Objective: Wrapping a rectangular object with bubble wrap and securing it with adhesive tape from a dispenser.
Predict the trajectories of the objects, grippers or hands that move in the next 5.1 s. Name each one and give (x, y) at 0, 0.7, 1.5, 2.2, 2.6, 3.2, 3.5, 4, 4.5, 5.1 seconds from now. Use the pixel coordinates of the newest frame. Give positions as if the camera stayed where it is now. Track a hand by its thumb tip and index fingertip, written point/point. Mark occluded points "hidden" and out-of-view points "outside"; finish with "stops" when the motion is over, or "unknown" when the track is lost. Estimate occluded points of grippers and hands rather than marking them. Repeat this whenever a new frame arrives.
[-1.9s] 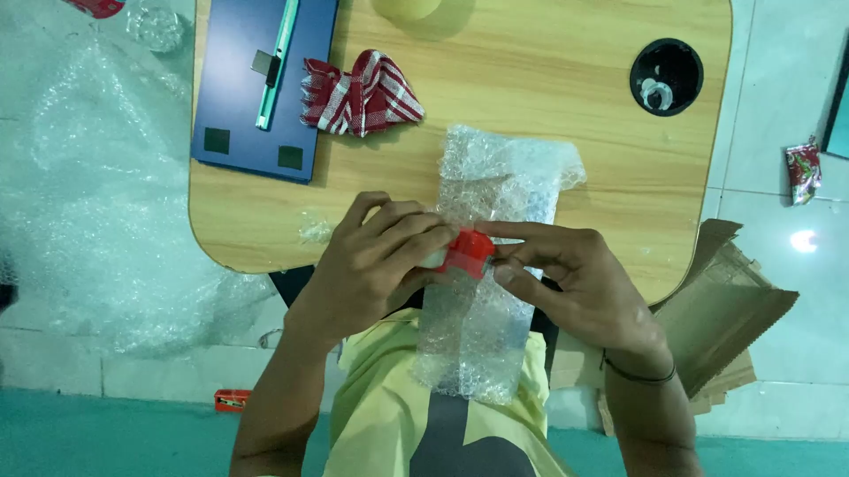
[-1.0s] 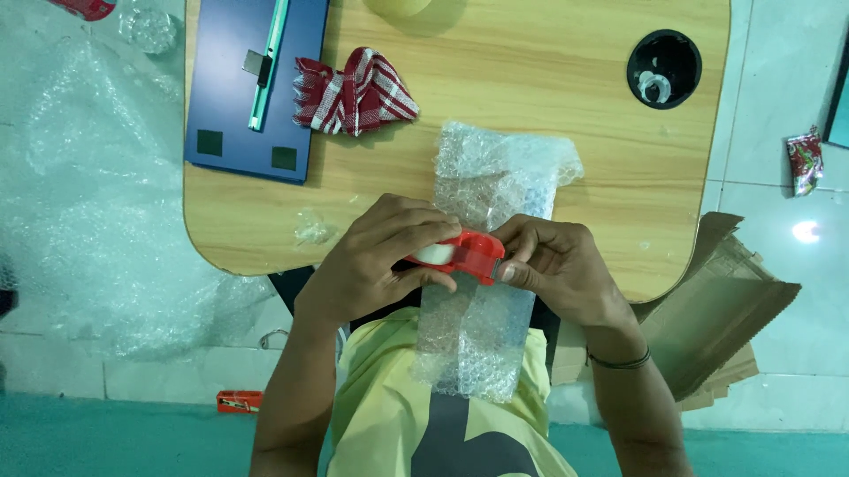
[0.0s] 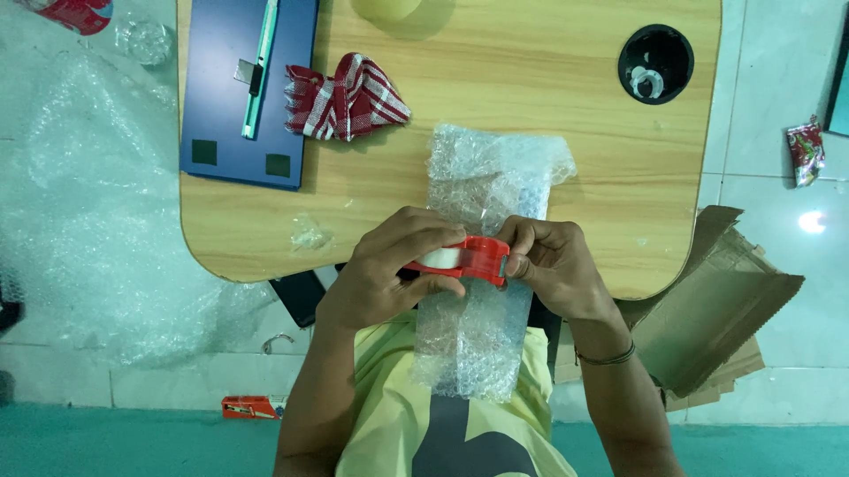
red tape dispenser: (460, 258) (453, 258) (276, 234) stops
left hand: (464, 286)/(467, 234) (458, 286)/(456, 233) (301, 245)/(258, 210) (538, 235)/(530, 160) (538, 231)/(534, 181) (544, 230)/(544, 162) (540, 226)/(565, 174) (534, 218)/(539, 183) (546, 234)/(535, 184) (544, 232)/(540, 183)
right hand: (502, 261)/(510, 270) (508, 253)/(508, 267) (547, 245)/(543, 227) (564, 217)/(618, 201) (556, 206)/(592, 189) (550, 208)/(583, 191) (549, 207)/(586, 191) (545, 211)/(583, 193) (573, 227)/(597, 203) (538, 214)/(544, 215)

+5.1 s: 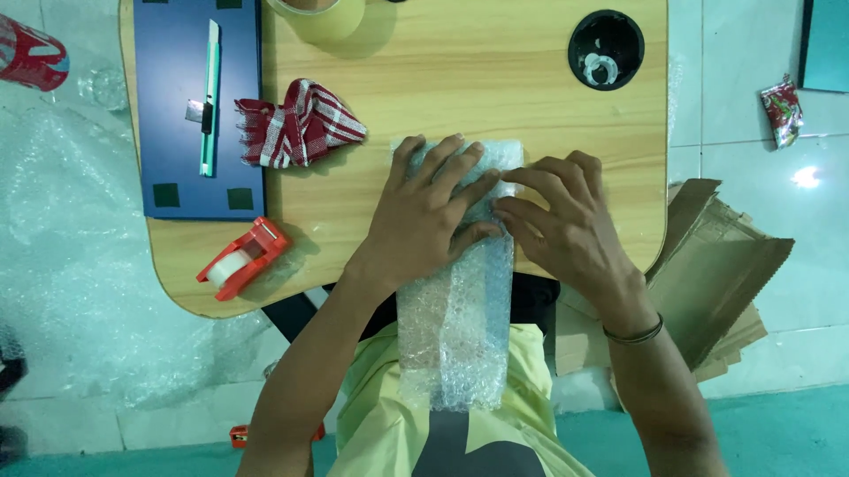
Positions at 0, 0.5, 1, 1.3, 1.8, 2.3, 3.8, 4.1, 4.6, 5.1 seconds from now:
bubble-wrapped rectangular package: (456, 274) (455, 276) (457, 279) (465, 266) (523, 180) (524, 187) (483, 234) (472, 244) (459, 235) (486, 220)
left hand: (502, 226)/(495, 176) (501, 233)/(491, 176) (490, 240)/(476, 139) (421, 288)/(407, 233) (424, 328)/(363, 252) (447, 295)/(386, 239) (393, 295)/(347, 246) (363, 294)/(321, 235) (381, 250)/(391, 234) (264, 278)/(192, 248)
right hand: (497, 207)/(502, 207) (507, 236)/(499, 211) (492, 239)/(506, 177) (489, 228)/(509, 175) (572, 171)/(619, 131) (527, 197)/(529, 188) (391, 238)/(390, 168) (384, 241)/(419, 216) (449, 232)/(457, 231) (492, 148)/(506, 83)

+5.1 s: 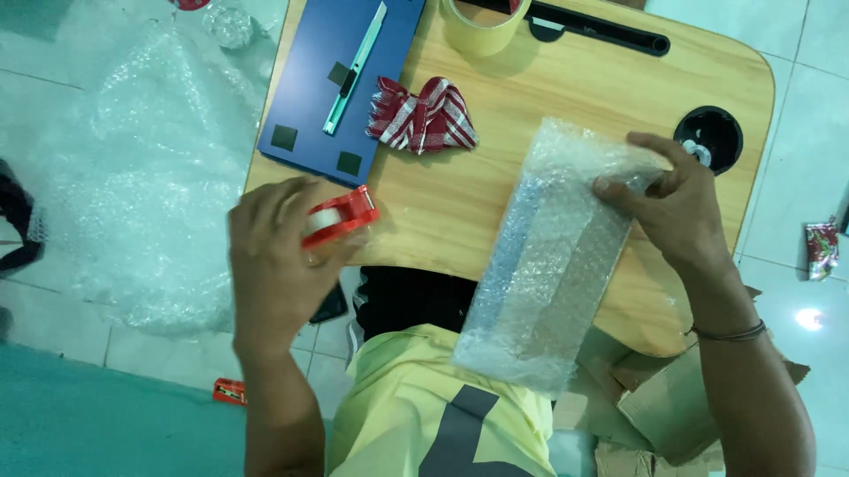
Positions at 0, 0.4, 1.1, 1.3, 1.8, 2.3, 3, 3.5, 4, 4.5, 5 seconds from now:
red tape dispenser: (337, 217) (365, 223) (436, 225) (440, 222) (447, 229) (456, 237) (471, 261) (395, 250) (306, 217) stops
left hand: (369, 238)/(324, 187) (357, 256)/(346, 204) (412, 257)/(422, 197) (417, 247)/(423, 190) (435, 264)/(424, 202) (445, 266)/(435, 205) (453, 297)/(449, 229) (381, 286)/(365, 210) (318, 250)/(278, 206) (515, 247)/(478, 171) (578, 206)/(544, 149)
right hand: (603, 192)/(630, 141) (549, 213)/(581, 164) (480, 239)/(494, 240) (497, 239)/(509, 247) (534, 247)/(538, 253) (520, 251)/(535, 257) (536, 271)/(537, 272) (619, 277)/(577, 262) (590, 211)/(678, 136) (603, 193)/(685, 137) (600, 201)/(667, 128)

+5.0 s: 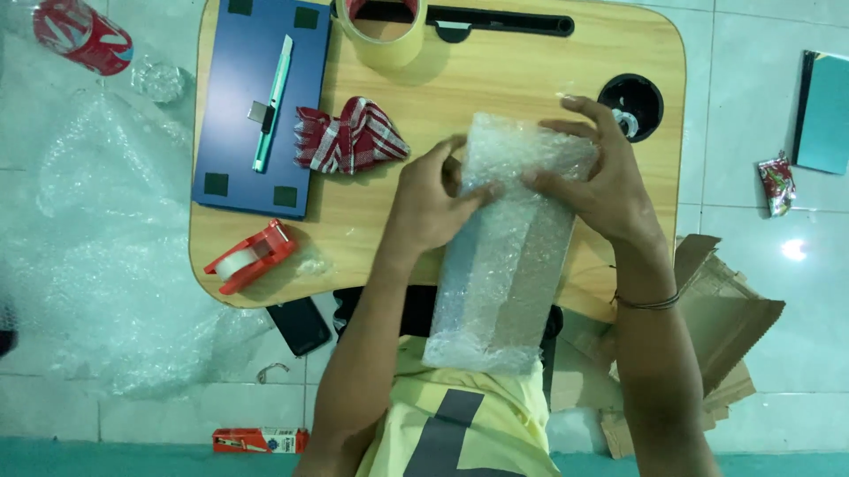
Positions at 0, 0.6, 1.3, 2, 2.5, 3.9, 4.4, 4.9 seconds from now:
bubble-wrapped rectangular package: (508, 244) (501, 267) (490, 280) (494, 304) (497, 311) (500, 300) (497, 301) (492, 301)
left hand: (500, 188)/(462, 142) (484, 200)/(492, 186) (472, 200)/(482, 197) (446, 222)/(466, 235) (424, 238)/(462, 243) (463, 318)/(456, 249) (450, 309)/(459, 252) (480, 359)/(480, 318)
right hand: (519, 179)/(563, 99) (523, 190)/(563, 116) (549, 212)/(535, 182) (528, 222)/(518, 187) (480, 255)/(497, 195) (476, 249)/(472, 234) (470, 252)/(455, 228) (468, 249)/(453, 233)

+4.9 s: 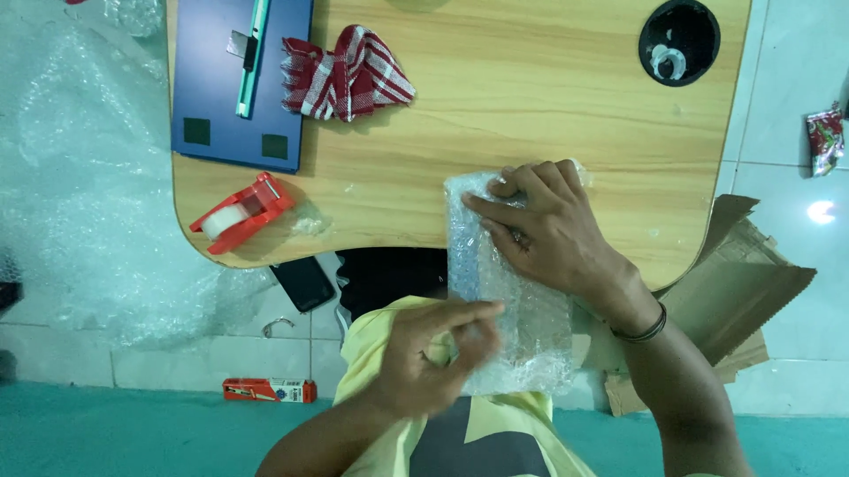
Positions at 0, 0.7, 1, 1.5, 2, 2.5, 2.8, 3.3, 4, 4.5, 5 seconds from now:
red tape dispenser: (241, 213) (241, 213) (241, 213) (241, 213) (242, 217) (337, 244) (394, 244) (407, 249) (427, 258) (439, 266) (322, 232)
bubble-wrapped rectangular package: (511, 281) (513, 282) (514, 281) (510, 281) (511, 268) (518, 243) stops
left hand: (496, 350)/(498, 307) (434, 246)/(461, 247) (483, 273)/(458, 265) (456, 291)/(471, 228) (297, 255)/(230, 192) (361, 261)/(321, 212) (409, 269)/(395, 222) (409, 277)/(399, 226) (438, 292)/(422, 233) (446, 293)/(440, 242) (348, 261)/(292, 208)
right hand: (487, 222)/(470, 203) (485, 222)/(482, 194) (486, 219)/(478, 198) (484, 224)/(478, 196) (490, 209)/(487, 176) (493, 224)/(475, 204) (418, 274)/(427, 236) (485, 278)/(498, 279) (489, 278)/(503, 267) (503, 277)/(514, 268) (554, 298)/(528, 267)

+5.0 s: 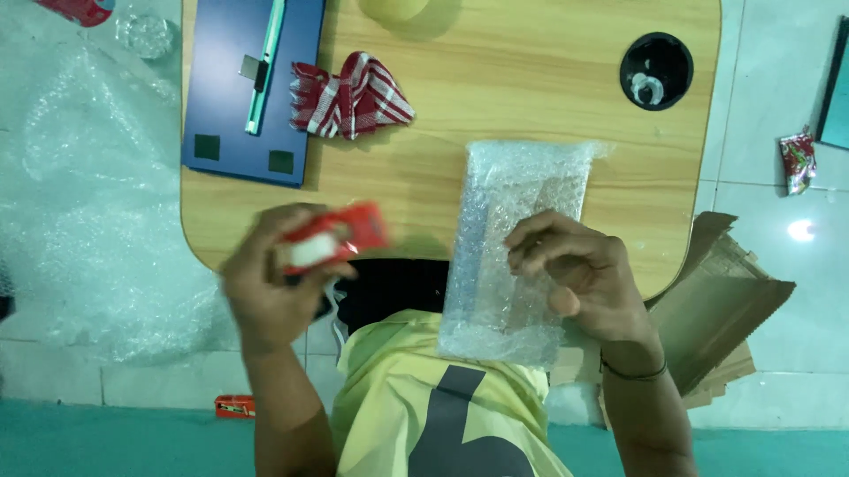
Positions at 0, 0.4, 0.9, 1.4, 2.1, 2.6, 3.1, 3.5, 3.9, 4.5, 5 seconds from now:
red tape dispenser: (333, 240) (248, 228) (265, 233) stops
left hand: (357, 267)/(305, 217) (284, 242)/(222, 207) (393, 258)/(350, 212) (555, 191)/(564, 182) (563, 202)/(567, 174) (551, 189)/(602, 164) (555, 200)/(569, 176) (565, 207)/(570, 181) (547, 201)/(561, 189) (558, 202)/(584, 156) (491, 259)/(475, 235)
right hand: (554, 300)/(528, 273) (548, 261)/(545, 238) (591, 248)/(664, 216) (591, 206)/(642, 191) (579, 200)/(624, 192) (578, 204)/(626, 192) (575, 202)/(619, 192) (572, 213)/(595, 196) (570, 194)/(604, 189) (588, 197)/(605, 187) (572, 197)/(604, 164)

